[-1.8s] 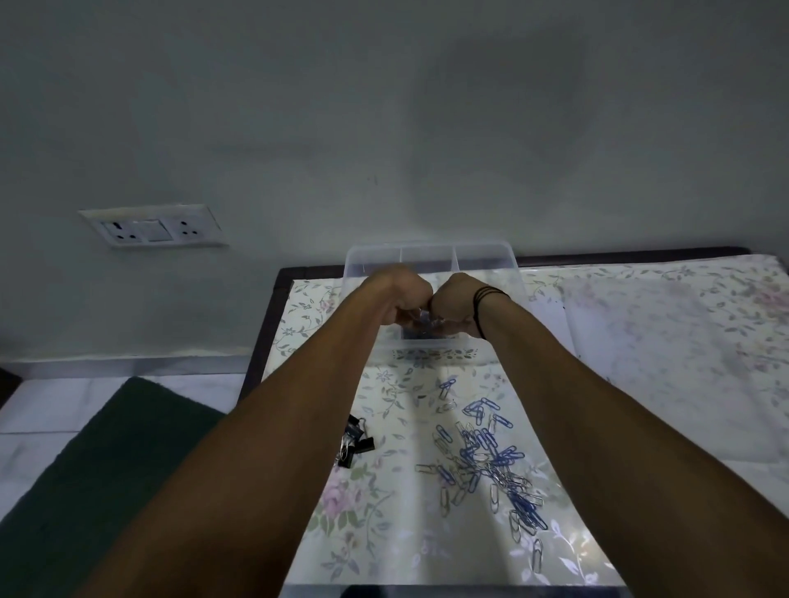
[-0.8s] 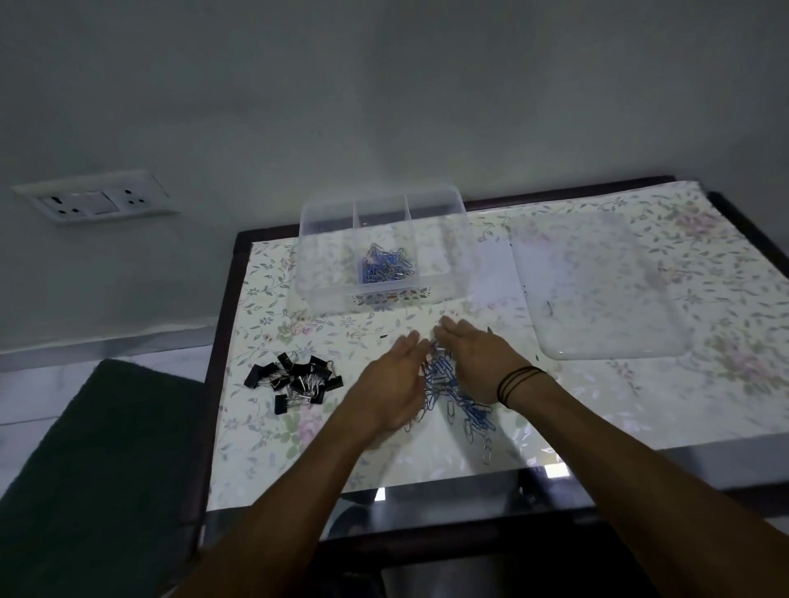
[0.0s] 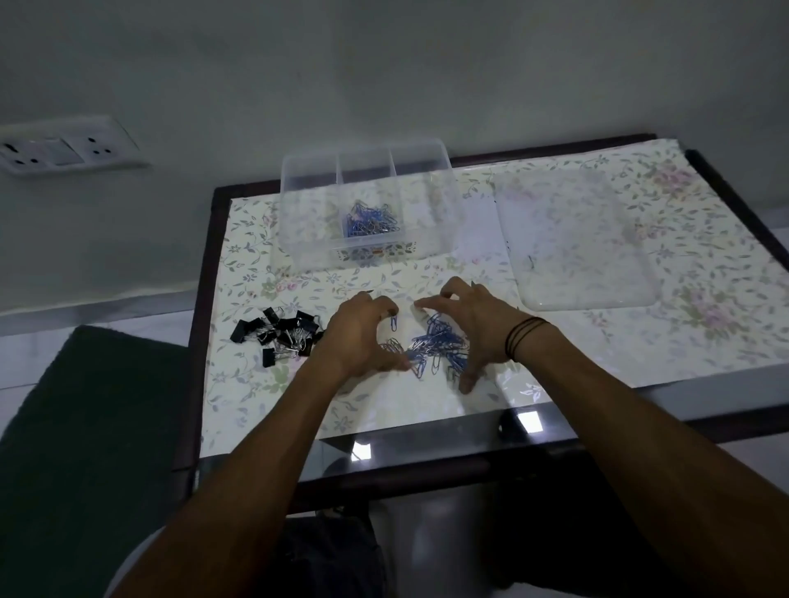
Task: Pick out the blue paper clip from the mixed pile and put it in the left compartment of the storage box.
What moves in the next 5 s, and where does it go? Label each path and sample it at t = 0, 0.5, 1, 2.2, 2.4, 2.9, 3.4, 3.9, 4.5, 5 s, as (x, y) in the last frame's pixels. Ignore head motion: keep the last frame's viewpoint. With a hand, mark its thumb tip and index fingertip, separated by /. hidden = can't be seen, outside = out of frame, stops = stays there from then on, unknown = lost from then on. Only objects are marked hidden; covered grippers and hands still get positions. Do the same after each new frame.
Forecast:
bunch of blue paper clips: (434, 345) (434, 340) (428, 340) (384, 233) (367, 206) (369, 224) stops
left hand: (412, 368)/(395, 311) (397, 366)/(371, 316) (427, 387)/(418, 318) (389, 253)/(380, 232) (375, 221)/(360, 203) (371, 213)/(356, 193) (384, 238)/(388, 230) (416, 343)/(427, 295) (410, 391)/(413, 340) (420, 369)/(419, 329)
right hand: (459, 393)/(420, 301) (461, 395)/(471, 308) (432, 386)/(440, 314) (380, 252)/(391, 239) (362, 222)/(373, 209) (366, 213)/(370, 195) (418, 230)/(402, 224) (476, 309)/(466, 294) (461, 375)/(458, 321) (437, 380)/(454, 332)

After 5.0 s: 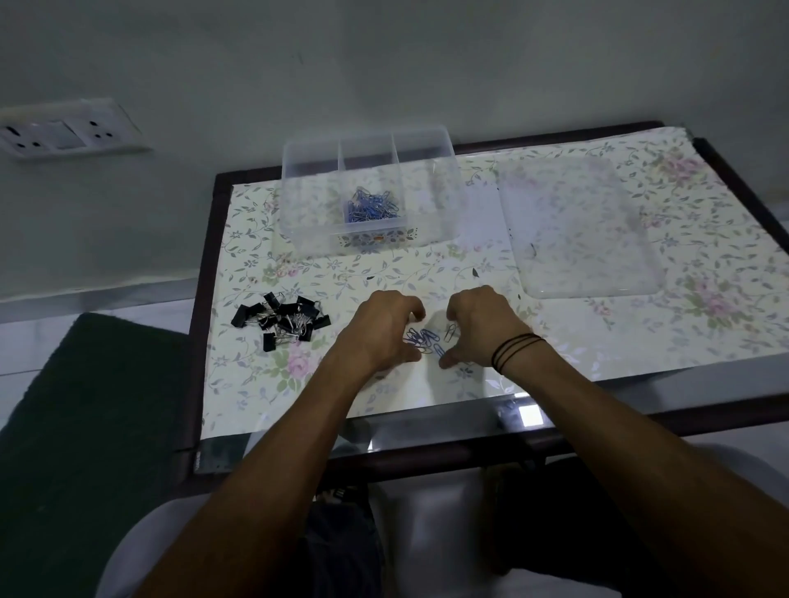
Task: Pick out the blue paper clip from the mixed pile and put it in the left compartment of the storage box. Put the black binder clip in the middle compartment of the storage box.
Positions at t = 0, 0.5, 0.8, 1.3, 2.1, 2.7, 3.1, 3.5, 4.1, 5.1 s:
small bunch of blue paper clips: (428, 340) (433, 340) (433, 343) (422, 331) (402, 311) (401, 303) (401, 297) (400, 292) (340, 211) (350, 217)
left hand: (420, 355)/(420, 315) (419, 338)/(420, 338) (413, 332)/(418, 330) (418, 329)/(418, 323) (399, 279)/(421, 286) (426, 350)/(410, 342) (418, 349)/(409, 348) (411, 286)/(398, 292) (323, 176)/(359, 188) (282, 168)/(297, 179)
right hand: (437, 366)/(454, 318) (440, 342)/(440, 336) (443, 338)/(453, 340) (441, 326)/(451, 332) (407, 297)/(414, 283) (453, 359)/(466, 338) (458, 347)/(465, 338) (432, 296)/(429, 303) (383, 179)/(373, 185) (338, 193)/(330, 197)

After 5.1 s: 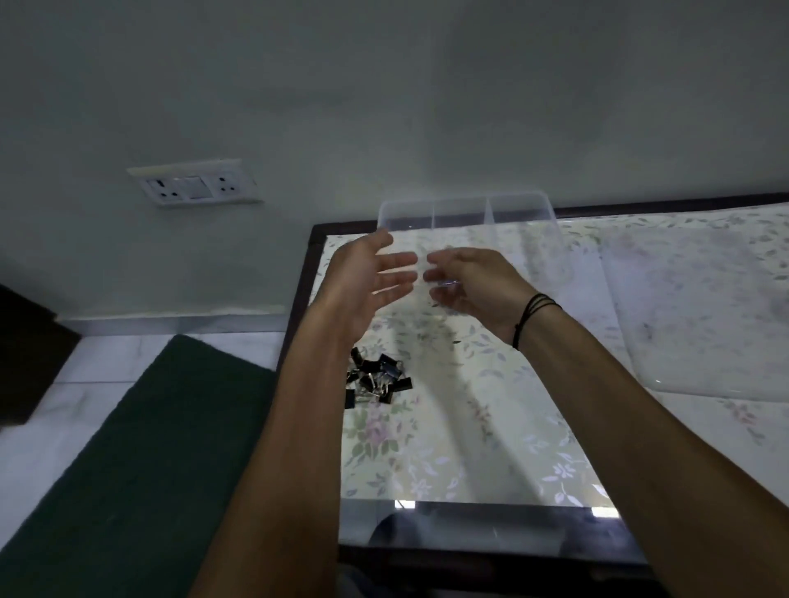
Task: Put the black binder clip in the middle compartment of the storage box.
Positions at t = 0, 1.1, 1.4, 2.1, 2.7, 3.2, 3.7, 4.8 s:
bunch of black binder clips: (375, 379) (363, 366) (370, 360) (399, 240) (390, 264) (402, 273) stops
single black binder clip: hidden hidden hidden (366, 390) (366, 390) (366, 390) (368, 406) hidden
left hand: (385, 233)/(395, 242) (368, 397)/(363, 366) (364, 393)/(369, 366) (400, 269)/(403, 237) (390, 279)/(396, 253) (397, 276)/(377, 249) (393, 398)/(371, 372) (403, 258)/(396, 260)
right hand: (437, 260)/(426, 262) (374, 380)/(367, 364) (374, 379)/(375, 366) (397, 266)/(401, 242) (396, 277)/(407, 246) (407, 279)/(414, 252) (392, 384)/(389, 337) (393, 379)/(388, 339)

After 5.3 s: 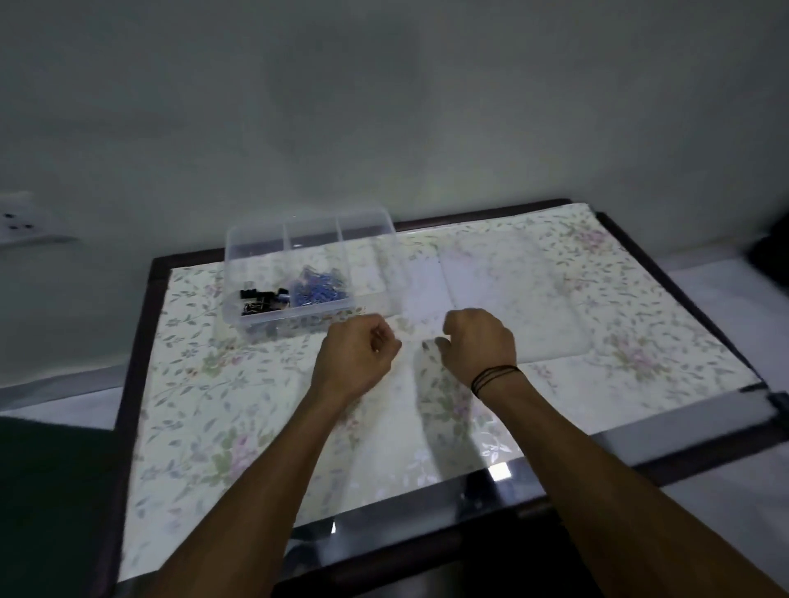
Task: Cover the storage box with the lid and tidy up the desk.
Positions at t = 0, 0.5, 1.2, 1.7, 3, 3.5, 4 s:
clear plastic lid: (512, 293) (517, 290) (433, 253) (317, 173) (323, 263) stops
left hand: (397, 341)/(391, 347) (433, 357)/(427, 359) (418, 284)/(427, 266) (260, 225)/(343, 228) (244, 313)/(217, 286) (240, 298)/(213, 281) (243, 303)/(215, 284)
right hand: (442, 334)/(453, 333) (484, 343)/(488, 342) (470, 301)/(532, 250) (454, 242)/(454, 231) (384, 271)/(413, 258) (373, 290)/(397, 259) (372, 283)/(405, 252)

